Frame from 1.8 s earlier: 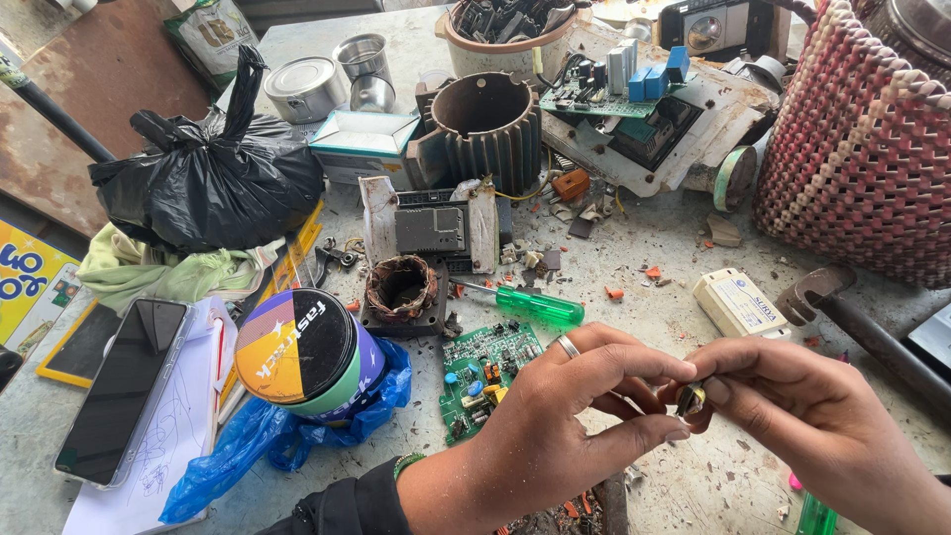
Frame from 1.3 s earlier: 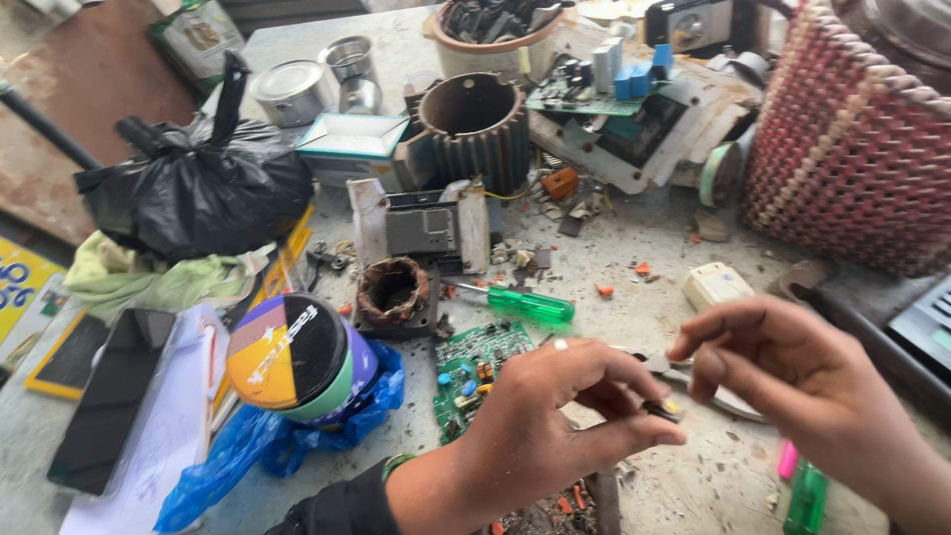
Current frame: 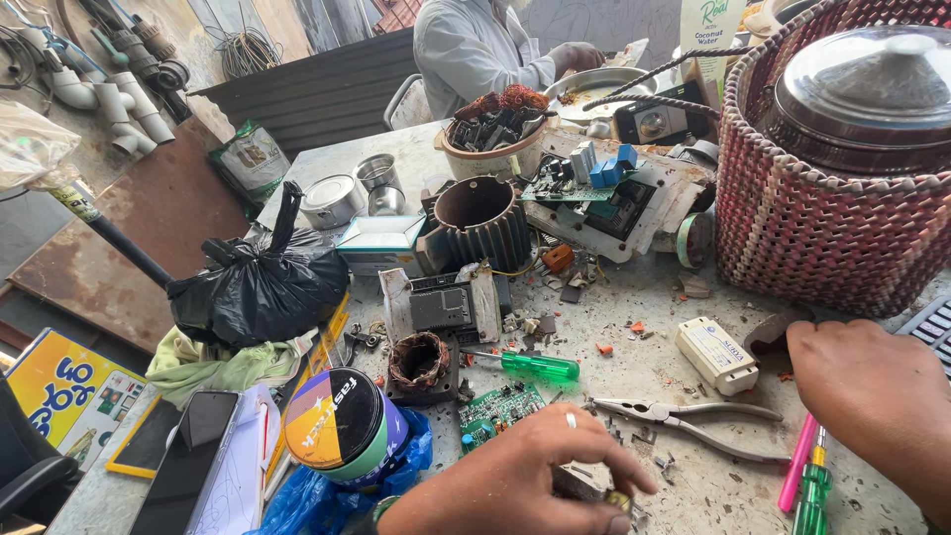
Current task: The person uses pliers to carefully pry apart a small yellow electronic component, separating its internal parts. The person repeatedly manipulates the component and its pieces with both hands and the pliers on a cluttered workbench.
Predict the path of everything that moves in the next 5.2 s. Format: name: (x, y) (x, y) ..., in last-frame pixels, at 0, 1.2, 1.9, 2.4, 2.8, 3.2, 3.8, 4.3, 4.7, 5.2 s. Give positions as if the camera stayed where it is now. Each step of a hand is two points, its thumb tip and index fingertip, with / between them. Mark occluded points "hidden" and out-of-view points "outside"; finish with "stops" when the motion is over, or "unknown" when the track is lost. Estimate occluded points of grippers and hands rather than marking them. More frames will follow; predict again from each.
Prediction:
small yellow electronic component: (618, 502) hidden hidden (552, 534) outside outside outside outside outside (582, 432)
claw hammer with dark handle: (817, 345) (820, 330) (758, 353) (759, 356) (737, 487) (720, 456) outside (759, 397) (763, 341) (799, 371)
left hand: (618, 532)/(639, 498) outside outside outside (520, 438)/(524, 396) (495, 426)/(502, 397) (495, 427)/(501, 385) (522, 484)/(530, 467) outside/(542, 529) (563, 441)/(562, 416)
right hand: (815, 370)/(820, 362) (788, 342)/(810, 310) (741, 365)/(740, 326) (756, 392)/(732, 351) (658, 485)/(624, 439) (604, 524)/(570, 481) (623, 499)/(592, 459) (720, 380)/(705, 347) (729, 347)/(735, 321) (664, 438)/(649, 406)

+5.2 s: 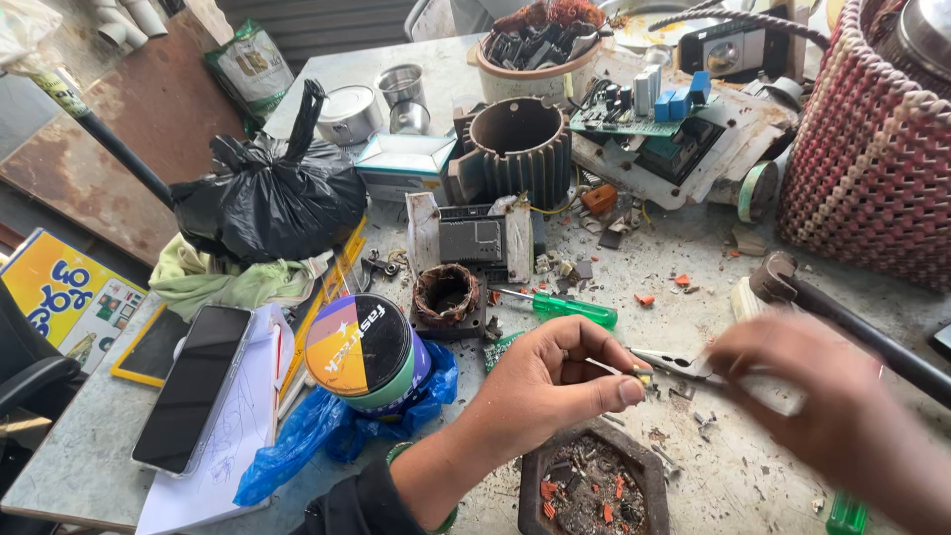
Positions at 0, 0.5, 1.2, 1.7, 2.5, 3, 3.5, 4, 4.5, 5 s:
small yellow electronic component: (642, 379) (643, 369) (633, 368) (634, 369) (646, 385) (651, 386) (646, 379) (640, 395) (662, 414) (659, 409)
left hand: (630, 387)/(624, 361) (638, 390)/(640, 353) (627, 386)/(622, 356) (631, 389)/(626, 358) (647, 402)/(650, 371) (654, 402)/(664, 373) (645, 391)/(657, 361) (634, 386)/(651, 375) (652, 402)/(658, 412) (654, 421)/(667, 400)
right hand: (722, 392)/(712, 358) (669, 402)/(664, 361) (656, 376)/(643, 351) (664, 384)/(657, 364) (682, 398)/(662, 374) (684, 404)/(679, 381) (671, 406)/(668, 376) (672, 417)/(679, 395) (684, 448)/(676, 412) (686, 432)/(689, 399)

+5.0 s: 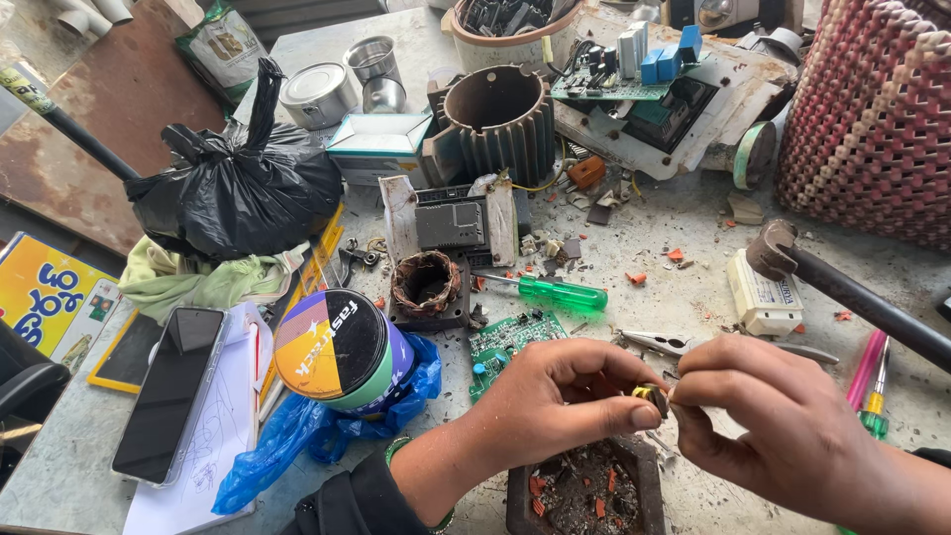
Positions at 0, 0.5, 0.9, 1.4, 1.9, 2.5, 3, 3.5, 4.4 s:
small yellow electronic component: (649, 398) (643, 391) (640, 383) stops
left hand: (641, 413)/(656, 389) (627, 400)/(647, 373) (637, 404)/(651, 370) (641, 405)/(646, 375) (634, 406)/(641, 368) (632, 401)/(635, 372) (646, 423)/(641, 372) stops
right hand: (677, 422)/(679, 388) (683, 411)/(686, 378) (673, 414)/(663, 381) (667, 415)/(667, 383) (665, 406)/(659, 376) (658, 398)/(654, 381) (666, 396)/(660, 381) (662, 396)/(656, 381) (657, 396)/(655, 378)

